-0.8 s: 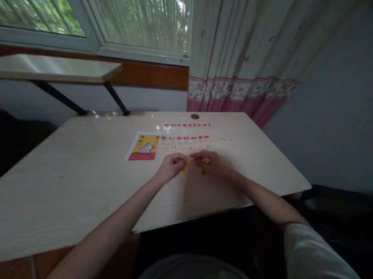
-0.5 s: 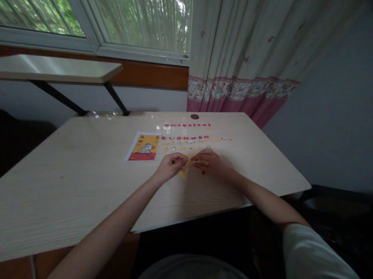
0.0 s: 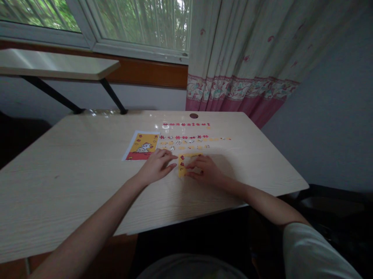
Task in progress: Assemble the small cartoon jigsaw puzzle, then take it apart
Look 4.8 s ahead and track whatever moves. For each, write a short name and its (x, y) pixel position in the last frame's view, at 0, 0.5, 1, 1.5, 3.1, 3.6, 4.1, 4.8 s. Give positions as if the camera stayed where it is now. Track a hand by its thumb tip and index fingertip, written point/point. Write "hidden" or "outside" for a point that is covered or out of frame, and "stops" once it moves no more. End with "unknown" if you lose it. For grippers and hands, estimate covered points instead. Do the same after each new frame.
yellow puzzle piece: (185, 172) (182, 179) stops
left hand: (175, 164)/(178, 158) (178, 171)/(180, 160) stops
right hand: (188, 174)/(188, 170) (186, 184)/(185, 178) (185, 187)/(185, 183) (197, 170)/(192, 167) (206, 169)/(200, 156) (206, 168)/(199, 157) (206, 169)/(199, 158) (210, 129)/(210, 128)

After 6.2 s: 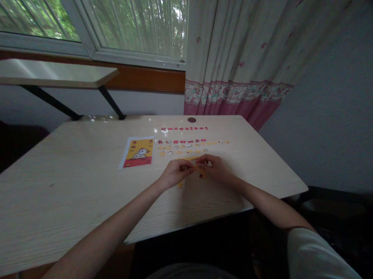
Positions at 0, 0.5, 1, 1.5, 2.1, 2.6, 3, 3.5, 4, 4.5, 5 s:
yellow puzzle piece: (195, 164) (196, 166) (204, 179) stops
left hand: (194, 169)/(193, 171) (194, 168)/(193, 171) (176, 165)/(177, 157) (178, 169)/(179, 159) (179, 171)/(178, 161) (180, 173)/(179, 160) (181, 173)/(180, 160) (181, 174)/(179, 161) (181, 174)/(180, 161) (181, 174)/(180, 161) (180, 170)/(178, 161)
right hand: (197, 164)/(197, 164) (197, 169)/(197, 164) (208, 181)/(207, 176) (208, 184)/(206, 177) (206, 182)/(205, 180) (206, 177)/(201, 165) (205, 178)/(201, 165) (204, 178)/(200, 164) (205, 176)/(200, 163) (204, 175)/(201, 161) (207, 170)/(203, 161)

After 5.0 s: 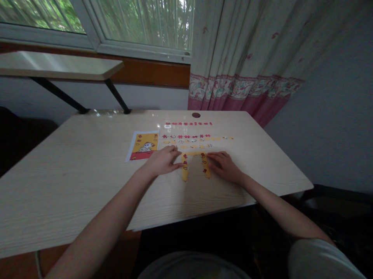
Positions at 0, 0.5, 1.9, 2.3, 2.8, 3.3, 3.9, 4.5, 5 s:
red puzzle piece: (196, 123) (196, 123) (195, 123) (189, 131) (181, 144) (180, 142) (179, 142) (182, 145) (189, 151)
red puzzle piece: (212, 123) (212, 123) (212, 123) (212, 123) (212, 123) (210, 124) (211, 125) (203, 138) (198, 155)
left hand: (183, 165)/(181, 155) (184, 164)/(185, 158) (184, 162)/(184, 158) (181, 150)/(182, 150) (180, 147)/(180, 149) (177, 144)/(178, 146) (176, 144)/(176, 146) (178, 147)/(178, 148) (186, 153)/(185, 153)
right hand: (210, 166)/(206, 156) (208, 169)/(203, 158) (197, 125)/(197, 124) (189, 131)/(189, 131) (197, 131)/(194, 131) (210, 125)/(210, 124) (212, 126)/(211, 126) (205, 140)/(206, 136) (198, 156)/(199, 154)

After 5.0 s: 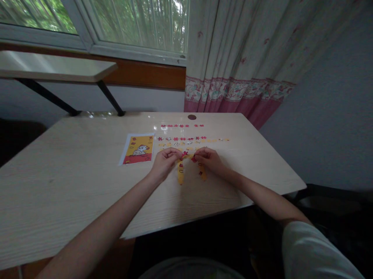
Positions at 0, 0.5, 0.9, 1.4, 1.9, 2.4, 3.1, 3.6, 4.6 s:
red puzzle piece: (185, 153) (184, 155) (180, 175) (179, 176) (180, 175) stops
red puzzle piece: (194, 157) (194, 156) (194, 155) (197, 153) (197, 155) (191, 165) (182, 186) stops
left hand: (182, 155)/(181, 156) (181, 156)/(182, 150) (183, 158)/(188, 155) (178, 172)/(185, 171) (180, 172)/(184, 172) (188, 166)/(186, 163) (164, 189)/(176, 187) (167, 191)/(177, 187) (168, 191)/(180, 187)
right hand: (194, 159)/(196, 156) (197, 156)/(198, 155) (197, 154)/(198, 154) (198, 152)/(200, 152) (199, 154)/(199, 154) (193, 165)/(194, 164) (186, 186)/(188, 185) (186, 187)/(189, 186) (188, 177)/(183, 175)

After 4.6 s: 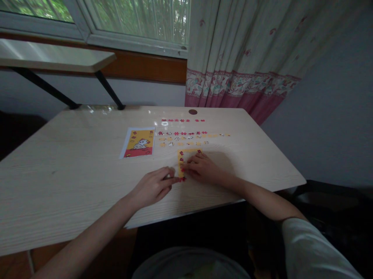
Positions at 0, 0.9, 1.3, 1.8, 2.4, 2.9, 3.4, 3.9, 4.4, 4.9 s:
red puzzle piece: (182, 169) (192, 170) (194, 171) (194, 164) (206, 172) (205, 176) stops
left hand: (169, 184)/(180, 181) (174, 185)/(182, 176) (173, 180)/(179, 176) (192, 167)/(190, 169) (186, 176)/(189, 172) (194, 188)/(201, 176) (196, 188)/(202, 177) (189, 185)/(197, 171) (179, 174)/(181, 158) (179, 177)/(182, 159)
right hand: (188, 171)/(184, 169) (196, 172)/(195, 168) (196, 172)/(196, 171) (197, 165)/(198, 164) (207, 174)/(207, 171) (208, 178)/(207, 175) (209, 178)/(208, 178) (207, 170)/(205, 167) (205, 178)/(201, 165) (205, 172)/(201, 162)

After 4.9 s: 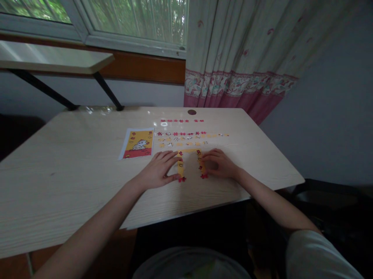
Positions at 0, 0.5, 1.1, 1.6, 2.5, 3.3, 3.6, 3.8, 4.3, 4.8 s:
red puzzle piece: (163, 121) (163, 121) (163, 121) (163, 121) (163, 121) (163, 121) (163, 121) (162, 120) (161, 121) (170, 170)
red puzzle piece: (202, 121) (202, 121) (202, 121) (202, 121) (202, 121) (202, 121) (201, 121) (201, 121) (202, 121) (207, 164)
left hand: (179, 177)/(181, 159) (179, 177)/(181, 160) (179, 177)/(182, 159) (179, 175)/(182, 160) (179, 174)/(182, 159) (162, 140)/(164, 137) (157, 121)/(158, 118) (162, 122)/(162, 119) (163, 123)/(162, 122) (170, 169)/(170, 170)
right hand: (205, 172)/(201, 162) (204, 172)/(200, 159) (205, 171)/(199, 159) (205, 169)/(200, 159) (204, 169)/(200, 159) (208, 124)/(205, 119) (204, 122)/(202, 120) (204, 122)/(203, 121) (204, 122)/(204, 122) (210, 163)/(208, 162)

